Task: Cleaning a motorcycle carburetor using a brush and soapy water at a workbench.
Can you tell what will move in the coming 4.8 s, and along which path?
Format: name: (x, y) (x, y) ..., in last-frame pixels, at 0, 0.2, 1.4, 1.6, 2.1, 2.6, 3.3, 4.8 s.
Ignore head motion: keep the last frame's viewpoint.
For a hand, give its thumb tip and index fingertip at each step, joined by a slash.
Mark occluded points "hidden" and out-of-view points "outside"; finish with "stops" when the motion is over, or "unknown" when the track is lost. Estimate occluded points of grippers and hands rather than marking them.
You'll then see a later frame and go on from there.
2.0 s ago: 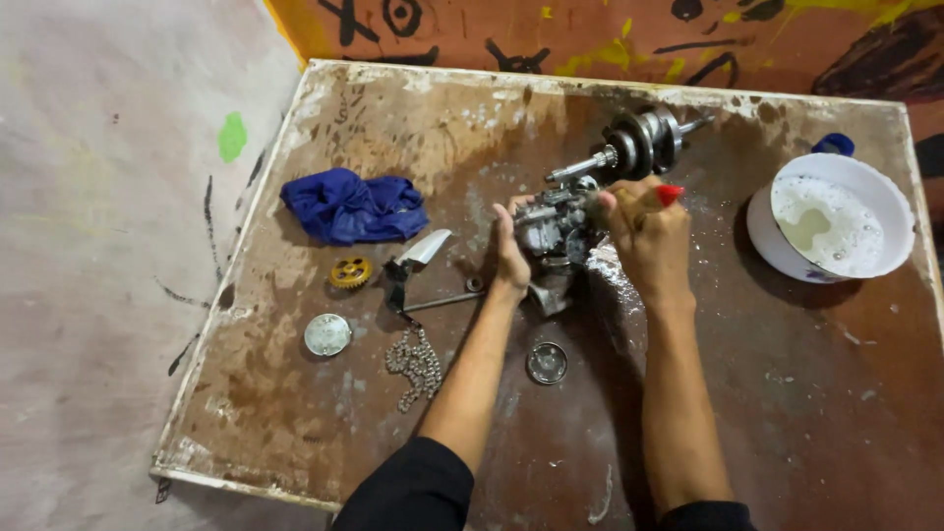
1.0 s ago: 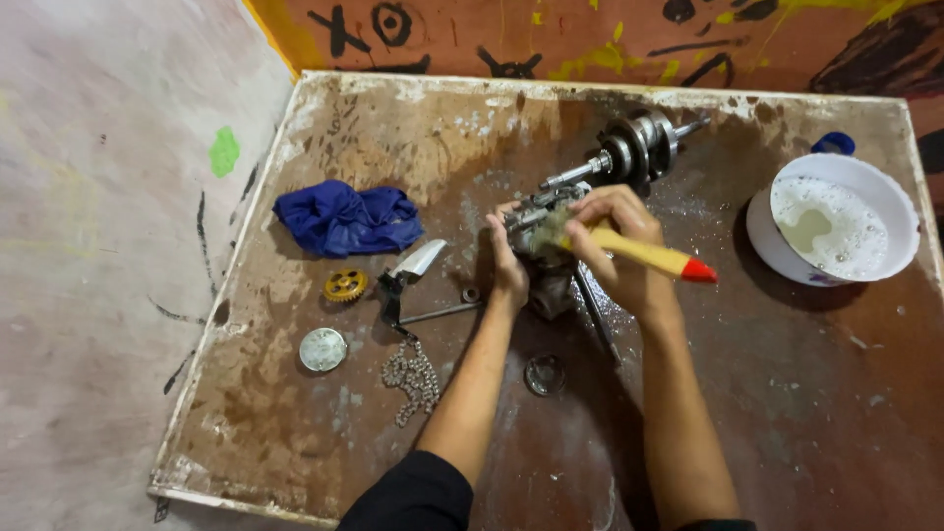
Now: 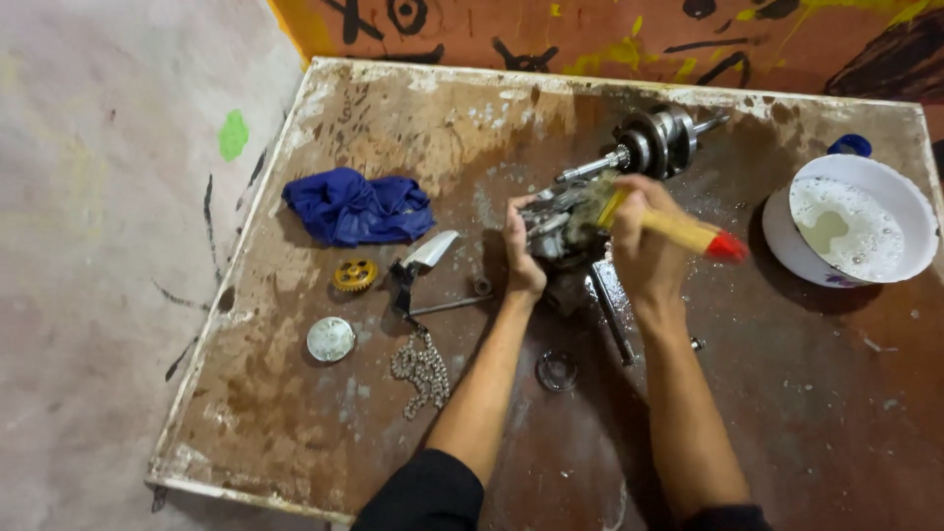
grey metal carburetor: (562, 236) (558, 226) (564, 235) (570, 237) (582, 237) (580, 249) (574, 249) (536, 248)
wooden paintbrush with red tip: (655, 221) (607, 273) (656, 247) (642, 220) (733, 240) (673, 247) (706, 229) (690, 255)
left hand: (506, 219)/(533, 204) (505, 220)/(529, 201) (505, 210)/(531, 196) (512, 210)/(542, 198) (524, 212)/(558, 200) (534, 210)/(561, 212) (522, 216)/(559, 209) (495, 223)/(546, 215)
right hand: (624, 201)/(607, 194) (604, 227)/(587, 223) (632, 213)/(607, 214) (643, 198)/(618, 194) (729, 204)/(711, 184) (634, 215)/(636, 191) (661, 187)/(655, 189) (622, 230)/(613, 230)

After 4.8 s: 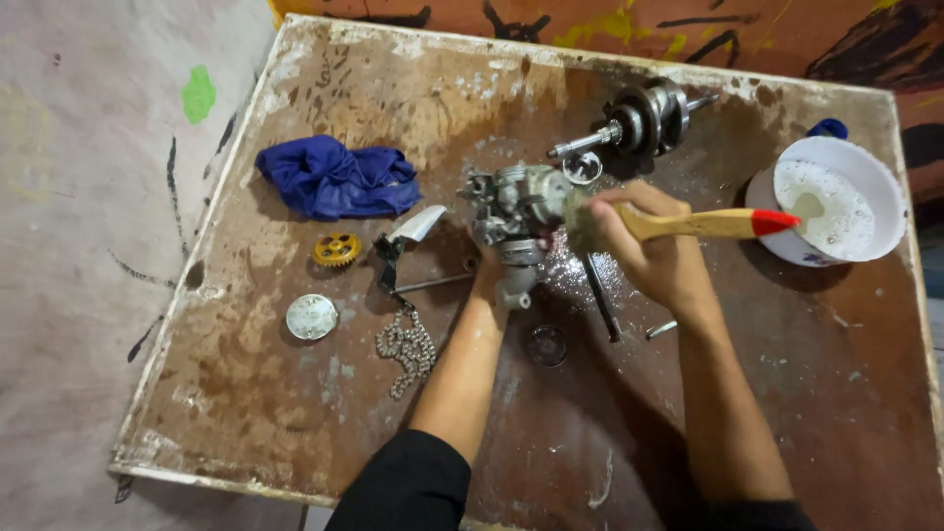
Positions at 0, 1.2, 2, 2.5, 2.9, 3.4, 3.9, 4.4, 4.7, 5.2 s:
grey metal carburetor: (516, 221) (530, 229) (534, 232) (513, 225) (491, 218) (502, 218) (496, 209) (507, 220) (512, 231) (517, 232)
wooden paintbrush with red tip: (671, 224) (683, 170) (711, 183) (717, 185) (646, 248) (656, 244) (633, 230) (628, 246) (654, 235) (699, 198)
left hand: (476, 195)/(527, 187) (421, 239)/(469, 226) (411, 239)/(455, 220) (404, 241)/(444, 219) (439, 222)/(480, 195) (445, 220)/(481, 190) (440, 203)/(501, 188) (448, 204)/(510, 178) (439, 207)/(504, 183) (399, 247)/(460, 228)
right hand: (606, 199)/(596, 200) (622, 141)/(609, 154) (642, 153)/(626, 154) (656, 157)/(641, 160) (614, 208)/(593, 215) (610, 197)/(592, 197) (597, 193)/(590, 195) (596, 192)/(591, 200) (601, 185)/(598, 201) (624, 163)/(625, 177)

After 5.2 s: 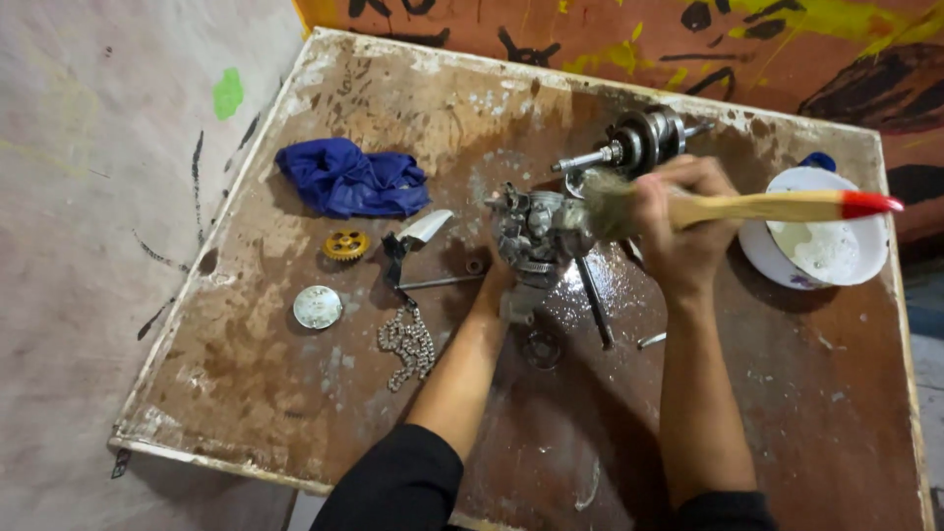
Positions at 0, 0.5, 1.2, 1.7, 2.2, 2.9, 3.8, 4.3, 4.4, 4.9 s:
grey metal carburetor: (535, 239) (539, 248) (546, 243) (550, 245) (542, 230) (521, 254) (523, 259) (514, 268) (515, 264) (513, 255)
wooden paintbrush with red tip: (715, 208) (672, 174) (673, 190) (698, 174) (700, 150) (745, 221) (740, 215) (701, 223) (687, 231) (647, 255)
left hand: (422, 249)/(481, 233) (464, 214)/(529, 204) (499, 199)/(559, 198) (513, 176)/(573, 175) (472, 183)/(521, 180) (477, 255)/(516, 250) (467, 287)/(493, 279) (479, 289)/(498, 280) (494, 277)/(512, 269) (537, 250)/(548, 239)
right hand: (645, 173)/(646, 186) (624, 192)/(631, 189) (612, 213)/(640, 192) (618, 201)/(651, 180) (624, 179)/(651, 162) (600, 229)/(630, 216) (619, 235)/(652, 210) (593, 245)/(594, 219) (577, 258)/(573, 223) (569, 284)/(558, 230)

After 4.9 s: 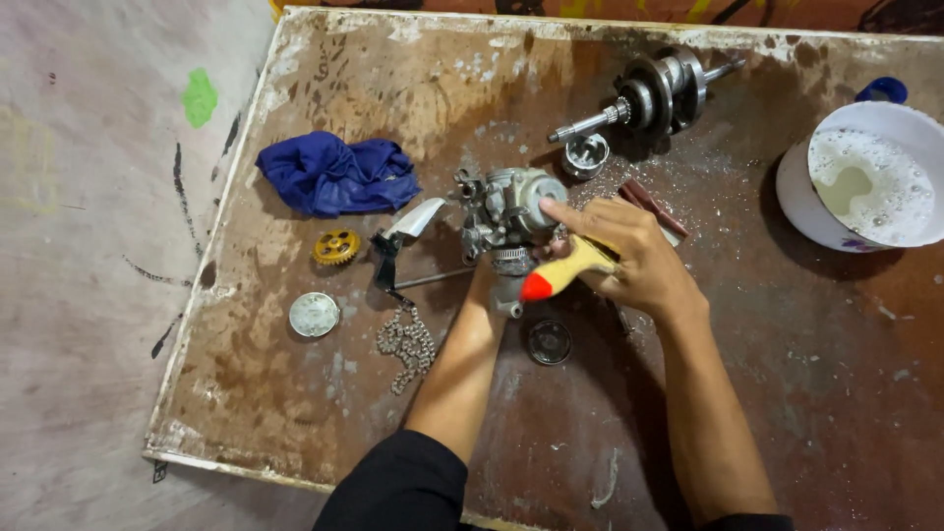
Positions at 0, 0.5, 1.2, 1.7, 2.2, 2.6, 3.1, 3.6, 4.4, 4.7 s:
grey metal carburetor: (510, 224) (509, 225) (508, 219) (531, 219) (547, 214) (541, 220) (523, 216) (518, 210) (545, 214) (540, 212)
wooden paintbrush with red tip: (586, 260) (602, 253) (616, 231) outside (933, 132) (899, 134) (913, 149) stops
reddish-brown folded sandpaper: (653, 211) (653, 211) (653, 211) (653, 211) (653, 211) (653, 211) (675, 214) (900, 120) (864, 164) (873, 161)
left hand: (535, 217)/(548, 204) (545, 227)/(549, 206) (496, 209)/(514, 191) (468, 234)/(492, 218) (447, 268)/(479, 254) (516, 212)/(558, 195) (512, 210)/(554, 196) (540, 204)/(571, 200) (526, 215)/(549, 213) (525, 207)/(553, 203)
right hand: (567, 255)/(546, 199) (556, 254)/(540, 202) (564, 236)/(542, 202) (942, 107)/(921, 108) (892, 159)/(902, 155) (825, 179)/(894, 146) (660, 229)/(679, 206) (868, 128)/(878, 127) (835, 177)/(846, 161) (856, 162)/(840, 172)

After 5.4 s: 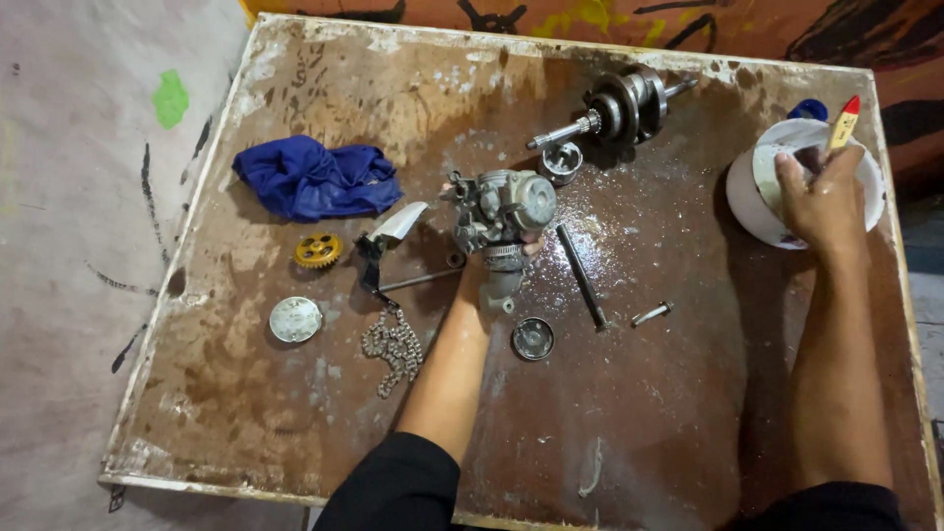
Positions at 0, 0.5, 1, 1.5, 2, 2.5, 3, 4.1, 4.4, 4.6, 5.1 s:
reddish-brown folded sandpaper: (808, 161) (733, 186) (557, 209) (575, 197) (601, 179) (599, 170) (533, 194) (534, 183) (533, 192) (525, 196) (533, 190)
left hand: (487, 205)/(520, 194) (485, 198)/(519, 193) (454, 176)/(517, 172) (440, 179)/(526, 181) (428, 180)/(519, 176) (432, 185)/(518, 176) (436, 182)/(516, 171) (437, 224)/(491, 221) (408, 235)/(463, 230) (399, 238)/(455, 233) (392, 254)/(449, 244)
right hand: (793, 159)/(820, 168) (732, 202)/(743, 189) (553, 182)/(563, 199) (579, 169)/(574, 190) (606, 168)/(610, 167) (602, 166)/(603, 156) (553, 208)/(525, 176) (560, 194)/(538, 167) (553, 204)/(533, 186) (545, 208)/(528, 189) (558, 188)/(535, 185)

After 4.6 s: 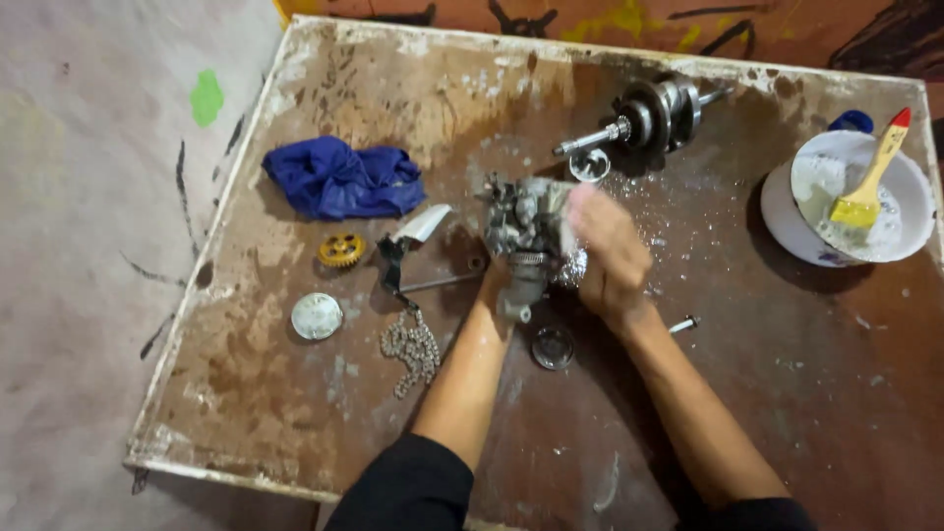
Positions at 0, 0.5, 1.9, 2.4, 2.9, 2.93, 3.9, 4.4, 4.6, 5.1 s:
grey metal carburetor: (527, 232) (538, 221) (535, 227) (538, 219) (541, 228) (540, 228) (540, 244) (538, 249) (541, 252) (535, 241)
reddish-brown folded sandpaper: (572, 215) (584, 210) (583, 219) (608, 192) (635, 204) (630, 204) (602, 229) (608, 239) (614, 250) (647, 212)
left hand: (430, 245)/(487, 241) (422, 260)/(480, 252) (476, 201)/(536, 184) (474, 196)/(539, 176) (473, 197)/(537, 181) (474, 196)/(536, 181) (478, 216)/(516, 203) (476, 203)/(534, 198) (479, 203)/(536, 199) (464, 208)/(534, 196)
right hand: (588, 225)/(572, 206) (605, 205)/(580, 201) (611, 234)/(574, 207) (629, 212)/(595, 180) (630, 205)/(639, 177) (623, 207)/(630, 185) (602, 213)/(600, 235) (583, 234)/(603, 248) (599, 247)/(612, 259) (652, 194)/(653, 188)

